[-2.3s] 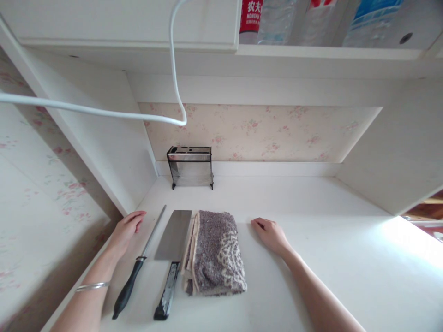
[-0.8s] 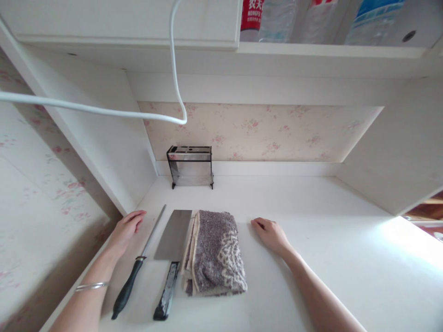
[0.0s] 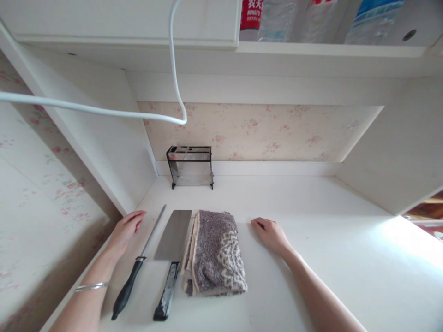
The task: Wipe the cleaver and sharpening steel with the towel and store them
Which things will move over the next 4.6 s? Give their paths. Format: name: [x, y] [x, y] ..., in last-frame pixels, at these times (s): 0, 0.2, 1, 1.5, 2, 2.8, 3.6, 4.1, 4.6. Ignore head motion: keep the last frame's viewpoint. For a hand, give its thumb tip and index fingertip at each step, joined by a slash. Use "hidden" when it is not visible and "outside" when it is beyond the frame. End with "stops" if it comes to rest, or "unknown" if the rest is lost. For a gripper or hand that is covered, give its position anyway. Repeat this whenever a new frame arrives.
black and steel knife rack: [190, 166] [190, 166] [190, 166] [190, 166] [190, 165] [231, 161] [246, 164] stops
gray patterned towel: [215, 253] [215, 253] [215, 253] [215, 253] [215, 253] [215, 253] [215, 253] [215, 253] [217, 233]
left hand: [144, 215]/[145, 213] [144, 216]/[145, 213] [145, 216]/[145, 213] [156, 193]/[158, 189] unknown
right hand: [254, 222]/[252, 226] [254, 222]/[252, 226] [254, 222]/[252, 226] [238, 197]/[234, 191] [205, 166]/[213, 159] [247, 161]/[248, 150] [260, 170]/[264, 155] [251, 251]/[227, 242] [237, 238]/[231, 226]

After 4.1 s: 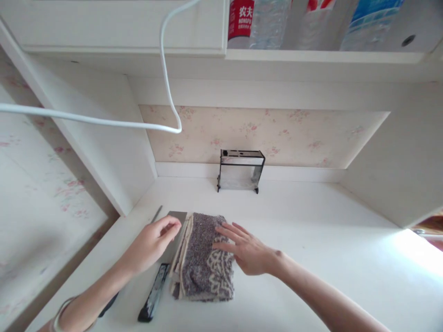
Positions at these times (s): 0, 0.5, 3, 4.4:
cleaver: [170, 253] [166, 247] [243, 207] [256, 237]
gray patterned towel: [205, 257] [209, 236] [244, 232] [318, 220]
left hand: [181, 226]/[182, 230] [156, 283]/[151, 284] [236, 268]/[237, 256] [235, 272]/[236, 268]
right hand: [241, 257]/[216, 246] [227, 242]/[221, 230] [237, 240]/[237, 233] [322, 216]/[311, 205]

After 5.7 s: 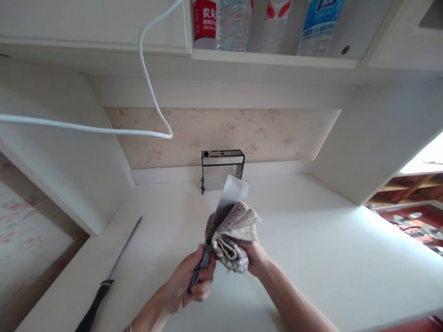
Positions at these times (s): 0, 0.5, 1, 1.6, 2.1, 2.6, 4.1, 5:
cleaver: [224, 209] [229, 241] [233, 244] [214, 211] [236, 208] [228, 233] [227, 245] [207, 212]
gray patterned towel: hidden [253, 219] [269, 213] [250, 220] [221, 235] [262, 214] [260, 214] [276, 212]
left hand: [202, 246]/[213, 265] [207, 251]/[213, 273] [209, 254]/[212, 276] [203, 246]/[201, 245] [214, 261]/[216, 256] [211, 263]/[214, 259] [207, 253]/[212, 275] [196, 239]/[198, 251]

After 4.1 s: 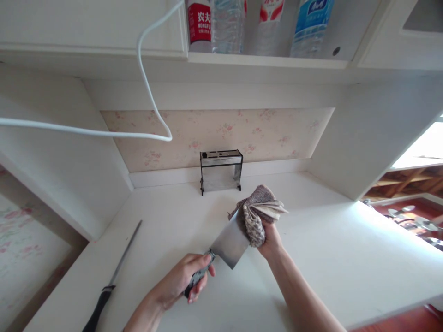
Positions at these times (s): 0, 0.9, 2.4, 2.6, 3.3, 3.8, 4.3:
cleaver: [228, 244] [208, 214] [210, 220] [212, 220] [215, 225] [230, 225] [242, 230]
gray patterned towel: [260, 212] [275, 210] [267, 239] [267, 239] [273, 232] [282, 231] [316, 223]
left hand: [209, 254]/[215, 275] [197, 240]/[200, 252] [209, 251]/[208, 257] [211, 251]/[210, 256] [213, 249]/[212, 251] [226, 246]/[222, 251] [254, 251]/[248, 256]
right hand: [254, 215]/[252, 207] [290, 206]/[277, 197] [288, 237]/[286, 229] [237, 262]/[229, 252] [267, 250]/[264, 226] [285, 245]/[275, 228] [323, 228]/[322, 224]

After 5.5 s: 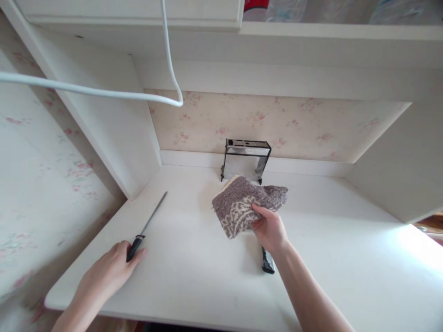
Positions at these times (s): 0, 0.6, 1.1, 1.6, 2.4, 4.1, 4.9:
black-handled sharpening steel: [141, 234] [216, 217] [238, 216] [236, 237] [252, 234] [237, 231] [256, 233]
gray patterned towel: [245, 205] [255, 203] hidden hidden [293, 206] [252, 209] [298, 204]
left hand: [142, 249]/[130, 253] [215, 228]/[214, 241] [240, 226]/[239, 235] [246, 240]/[243, 247] [246, 240]/[239, 249] [243, 240]/[241, 228] [249, 248]/[248, 247]

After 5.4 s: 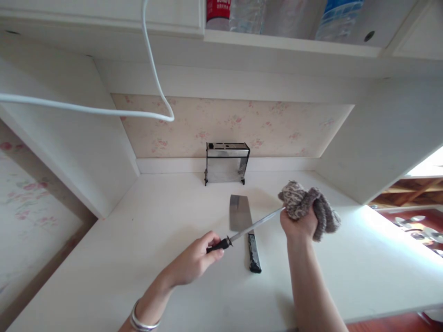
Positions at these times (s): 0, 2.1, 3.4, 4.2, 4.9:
cleaver: [242, 219] [242, 219] hidden [244, 128] [236, 129]
black-handled sharpening steel: [231, 240] [212, 227] [222, 232] stops
gray patterned towel: [308, 205] [312, 228] [292, 232] stops
left hand: [224, 249]/[222, 252] [209, 245]/[214, 237] [220, 243]/[221, 238] stops
right hand: [309, 199]/[304, 193] [309, 209]/[306, 202] unknown

